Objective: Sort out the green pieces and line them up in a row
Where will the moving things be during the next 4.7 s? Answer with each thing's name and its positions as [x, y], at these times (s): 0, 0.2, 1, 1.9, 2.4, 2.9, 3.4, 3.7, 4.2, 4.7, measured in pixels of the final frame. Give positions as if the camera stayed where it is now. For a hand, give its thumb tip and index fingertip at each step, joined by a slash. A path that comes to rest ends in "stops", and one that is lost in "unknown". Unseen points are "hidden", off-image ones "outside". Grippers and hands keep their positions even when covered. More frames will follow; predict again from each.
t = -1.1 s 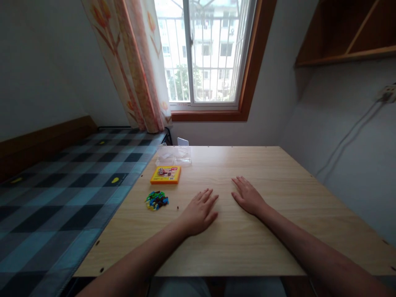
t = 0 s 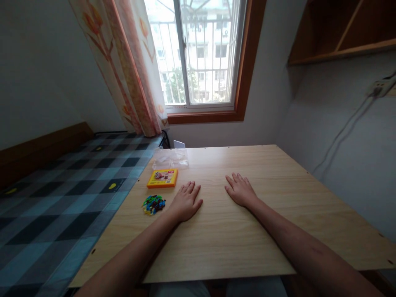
left hand: [202, 199]/[199, 186] [209, 190]/[205, 178] [203, 177]/[204, 188] [197, 184]/[197, 188] [202, 187]/[202, 191] [205, 190]/[203, 196] [207, 193]/[202, 198] stops
right hand: [226, 186]/[227, 177] [223, 182]/[225, 173] [231, 169]/[230, 182] [226, 172]/[223, 182] [226, 171]/[223, 181] [227, 168]/[222, 179] stops

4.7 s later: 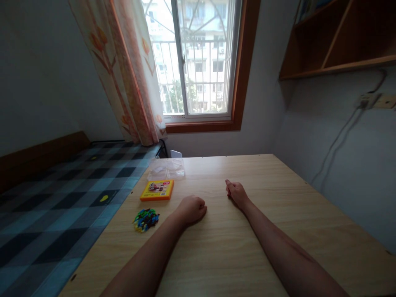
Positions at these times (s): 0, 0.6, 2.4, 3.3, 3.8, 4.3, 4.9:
pile of small colorful building pieces: [146, 219] [146, 219] hidden [186, 223] [218, 230] [216, 227] [216, 227]
right hand: [226, 180]/[229, 193] [227, 180]/[231, 192] [229, 182]/[227, 190] [228, 181]/[226, 188] [229, 181]/[227, 188] [228, 184]/[227, 189] [223, 207]/[221, 208]

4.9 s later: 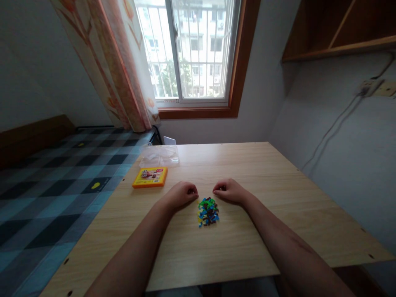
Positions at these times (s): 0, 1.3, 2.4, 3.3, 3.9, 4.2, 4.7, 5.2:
right hand: [216, 193]/[213, 194] [218, 198]/[217, 197] [213, 198]/[216, 197] [207, 194]/[207, 200] [214, 191]/[214, 199] [215, 191]/[216, 199] [210, 198]/[212, 205] [209, 195]/[217, 204]

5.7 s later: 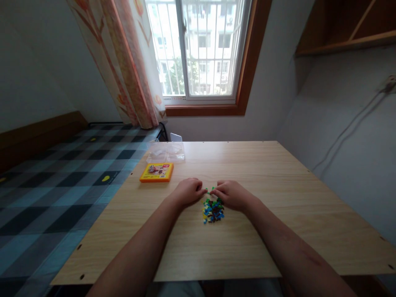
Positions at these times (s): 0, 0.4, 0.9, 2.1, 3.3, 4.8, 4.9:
right hand: [213, 193]/[220, 201] [215, 192]/[223, 201] [218, 191]/[225, 199] [218, 187]/[221, 195] [209, 195]/[211, 200] [211, 197]/[216, 205] [211, 199]/[217, 206]

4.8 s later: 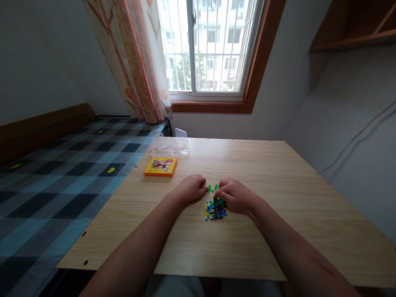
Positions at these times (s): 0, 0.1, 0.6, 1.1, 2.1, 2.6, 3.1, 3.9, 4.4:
small green building piece: hidden hidden hidden hidden [216, 199] [220, 188] stops
left hand: [207, 189]/[201, 192] [206, 189]/[201, 192] [214, 200]/[215, 197] [215, 201]/[214, 201] [202, 196]/[206, 196] [208, 194]/[209, 196] stops
right hand: [214, 194]/[218, 202] [214, 196]/[219, 204] [225, 193]/[220, 195] [224, 194]/[218, 195] [223, 199]/[214, 202] [224, 187]/[217, 185] [225, 194]/[221, 196] [235, 194]/[231, 196] [225, 197]/[222, 199]

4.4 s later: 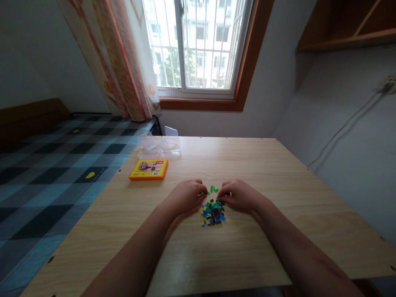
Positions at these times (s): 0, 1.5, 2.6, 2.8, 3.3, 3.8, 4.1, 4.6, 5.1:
left hand: [205, 196]/[207, 197] [213, 203]/[221, 198] [204, 184]/[210, 176] [202, 182]/[208, 175] [195, 176]/[199, 176] [198, 182]/[201, 185] [203, 195]/[206, 198] [203, 200]/[208, 203] [203, 200]/[208, 203]
right hand: [221, 199]/[218, 201] [231, 192]/[226, 194] [227, 198]/[222, 203] [230, 200]/[224, 206] [226, 199]/[220, 202] [226, 201]/[218, 205] [222, 194]/[217, 196] [218, 204]/[211, 206] [218, 204]/[210, 207]

